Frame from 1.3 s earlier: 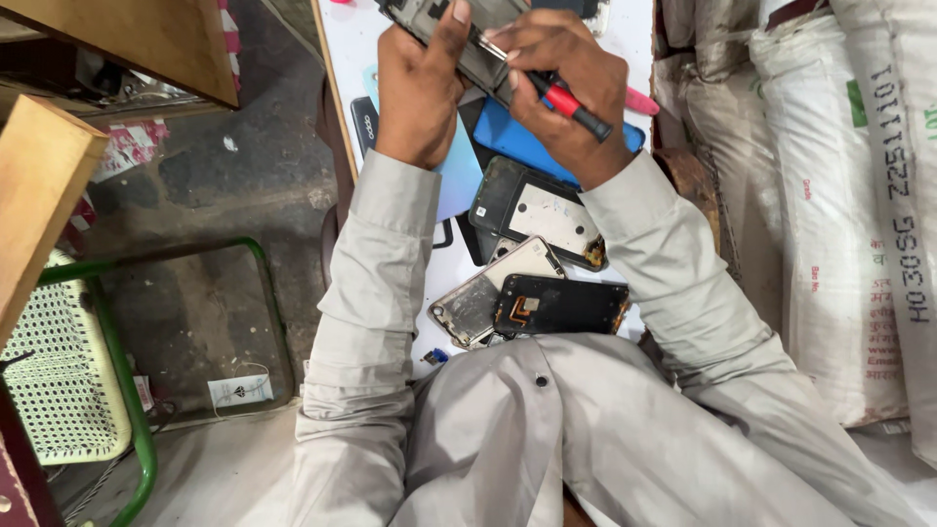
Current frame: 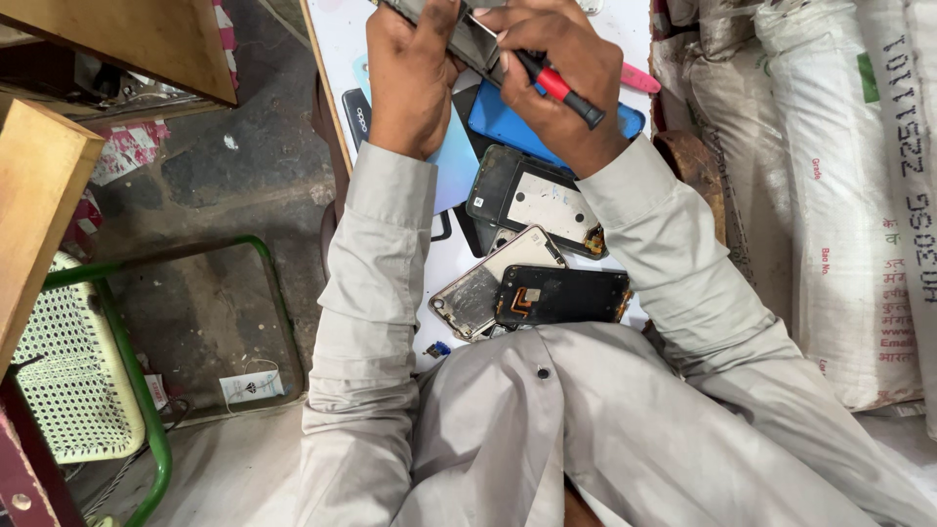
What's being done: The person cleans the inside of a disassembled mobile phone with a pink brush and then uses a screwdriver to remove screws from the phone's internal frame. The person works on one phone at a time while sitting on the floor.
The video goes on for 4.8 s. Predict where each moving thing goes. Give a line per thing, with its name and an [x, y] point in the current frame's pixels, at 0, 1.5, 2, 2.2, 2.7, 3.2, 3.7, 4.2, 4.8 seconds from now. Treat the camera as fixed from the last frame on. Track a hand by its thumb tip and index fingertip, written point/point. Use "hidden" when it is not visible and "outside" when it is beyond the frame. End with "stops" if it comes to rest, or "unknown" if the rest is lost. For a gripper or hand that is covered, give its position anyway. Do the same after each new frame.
gray phone internal frame: [457, 22] [455, 17] [454, 18] [454, 16] [454, 11] [452, 4] stops
left hand: outside/[455, 26] outside/[451, 16] outside/[455, 10] outside/[459, 4] outside/[453, 11] outside stops

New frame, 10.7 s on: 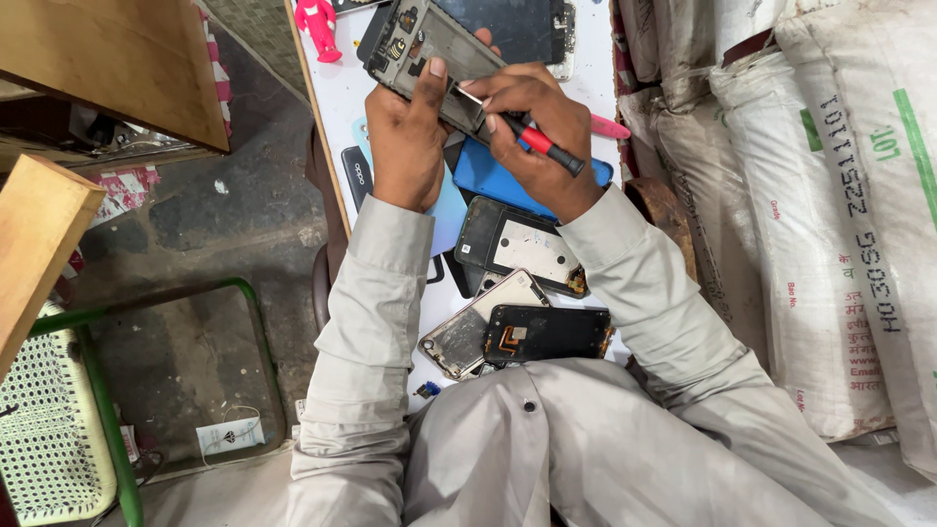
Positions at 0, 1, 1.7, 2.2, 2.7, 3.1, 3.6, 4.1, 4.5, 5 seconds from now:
gray phone internal frame: [444, 70] [441, 69] [436, 72] [374, 121] [373, 156] [406, 151] [393, 157] [396, 157] [368, 145] [364, 121]
red and black screwdriver: [527, 135] [518, 137] [543, 116] [713, 163] [621, 213] [664, 180] [648, 186] [645, 179] [618, 179] [637, 200]
pink toy figure keychain: [319, 28] [319, 28] [319, 28] [319, 28] [259, 80] [200, 224] stops
left hand: [436, 61]/[458, 41] [438, 60]/[448, 54] [426, 53]/[433, 25] [370, 115]/[368, 75] [344, 145]/[351, 160] [390, 146]/[395, 143] [376, 143]/[379, 141] [379, 143]/[375, 135] [348, 125]/[355, 137] [339, 73]/[347, 82]
right hand: [491, 122]/[492, 109] [483, 120]/[483, 103] [519, 135]/[504, 61] [675, 142]/[668, 117] [605, 190]/[623, 171] [636, 156]/[650, 143] [628, 168]/[630, 154] [614, 170]/[630, 144] [591, 160]/[605, 137] [604, 171]/[618, 134]

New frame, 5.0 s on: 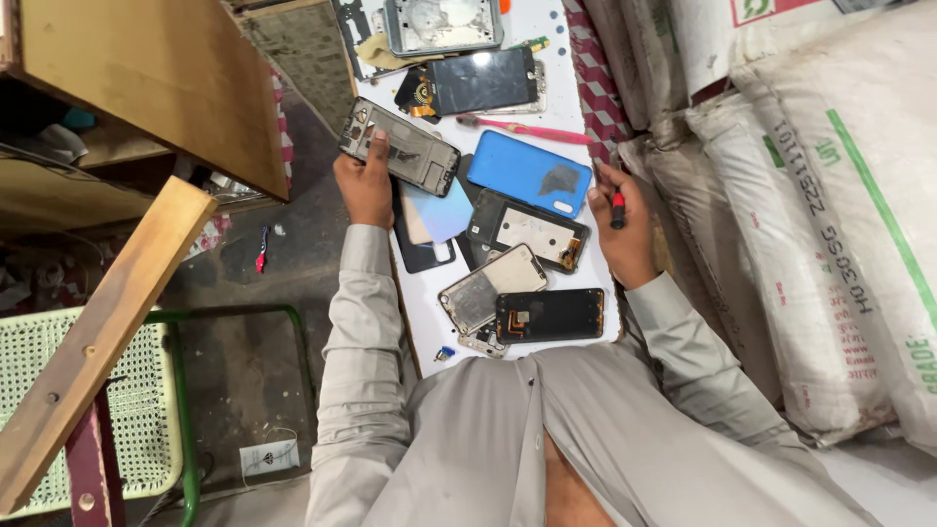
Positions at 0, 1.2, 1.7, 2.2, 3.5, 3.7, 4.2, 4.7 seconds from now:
gray phone internal frame: [400, 148] [450, 154] [461, 143] [451, 149] [463, 140] [457, 138] [460, 137] [450, 149]
red and black screwdriver: [616, 201] [597, 182] [520, 175] [519, 161] [525, 159] [517, 168] [524, 157] [528, 169]
left hand: [383, 114]/[388, 121] [432, 152]/[438, 145] [454, 134]/[468, 126] [449, 137]/[450, 143] [466, 132]/[445, 110] [461, 127]/[443, 104] [458, 117]/[453, 106] [435, 127]/[439, 117]
right hand: [586, 178]/[596, 151] [578, 176]/[551, 164] [498, 179]/[493, 156] [494, 164]/[493, 151] [494, 162]/[491, 147] [489, 164]/[486, 148] [491, 152]/[486, 141] [494, 156]/[499, 139]

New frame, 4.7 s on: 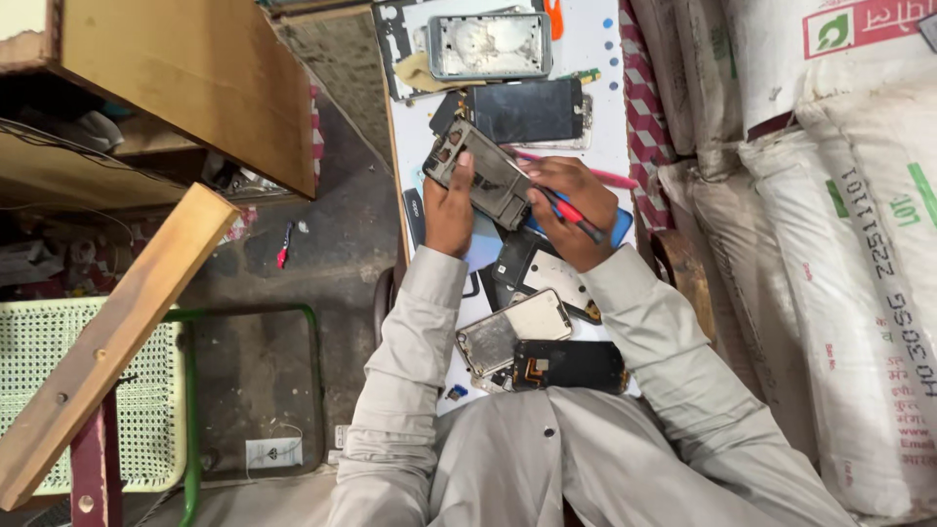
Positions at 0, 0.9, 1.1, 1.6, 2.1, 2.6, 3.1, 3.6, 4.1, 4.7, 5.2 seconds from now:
gray phone internal frame: [482, 174] [497, 159] [493, 161] [492, 161] [487, 161] [479, 167] [474, 169] [477, 156] [478, 148] [504, 151] [492, 143]
red and black screwdriver: [564, 208] [548, 206] [549, 210] [551, 208] [536, 216] [538, 214] [533, 213] [539, 213] [543, 210] [557, 185] [548, 187]
left hand: [468, 151]/[473, 139] [479, 148]/[485, 170] [478, 148]/[482, 169] [490, 155]/[490, 160] [485, 155]/[486, 174] [476, 156]/[480, 163] [475, 155]/[475, 140] [461, 151]/[458, 120] [463, 152]/[456, 119] [493, 141]/[501, 127] [478, 139]/[484, 108]
right hand: [528, 190]/[535, 174] [519, 190]/[519, 178] [518, 195]/[519, 182] [520, 192]/[523, 181] [513, 199]/[509, 182] [512, 198]/[507, 182] [509, 195]/[505, 176] [516, 192]/[517, 179] [521, 188]/[521, 173] [531, 171]/[529, 149] [525, 174]/[522, 153]

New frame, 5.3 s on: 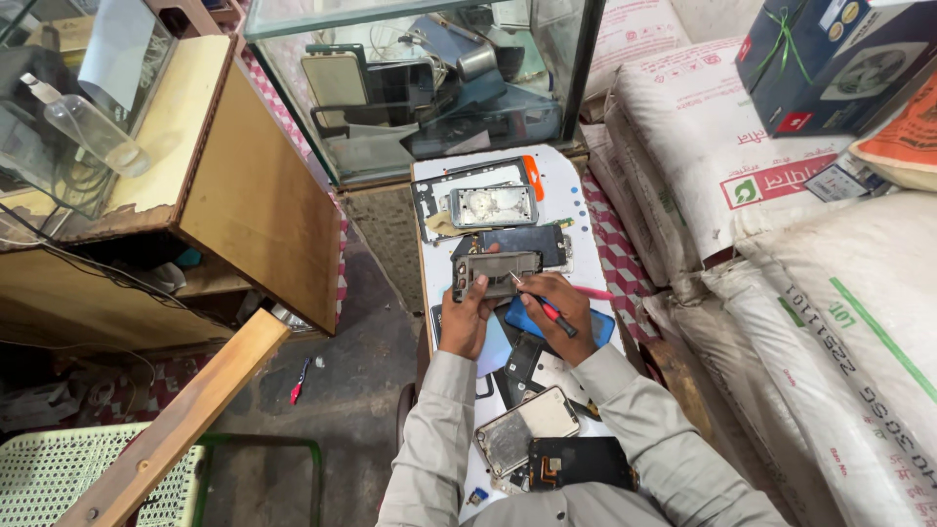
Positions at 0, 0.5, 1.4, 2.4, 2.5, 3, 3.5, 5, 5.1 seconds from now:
gray phone internal frame: [496, 275] [497, 279] [492, 291] stops
red and black screwdriver: [546, 307] [540, 312] [537, 326] stops
left hand: [483, 272]/[489, 250] [494, 278]/[497, 268] [479, 290]/[484, 282] [474, 295]/[479, 285] [474, 295]/[477, 284] [478, 296]/[484, 287] stops
right hand: [522, 295]/[519, 282] [520, 304]/[517, 285] [513, 317]/[512, 303] stops

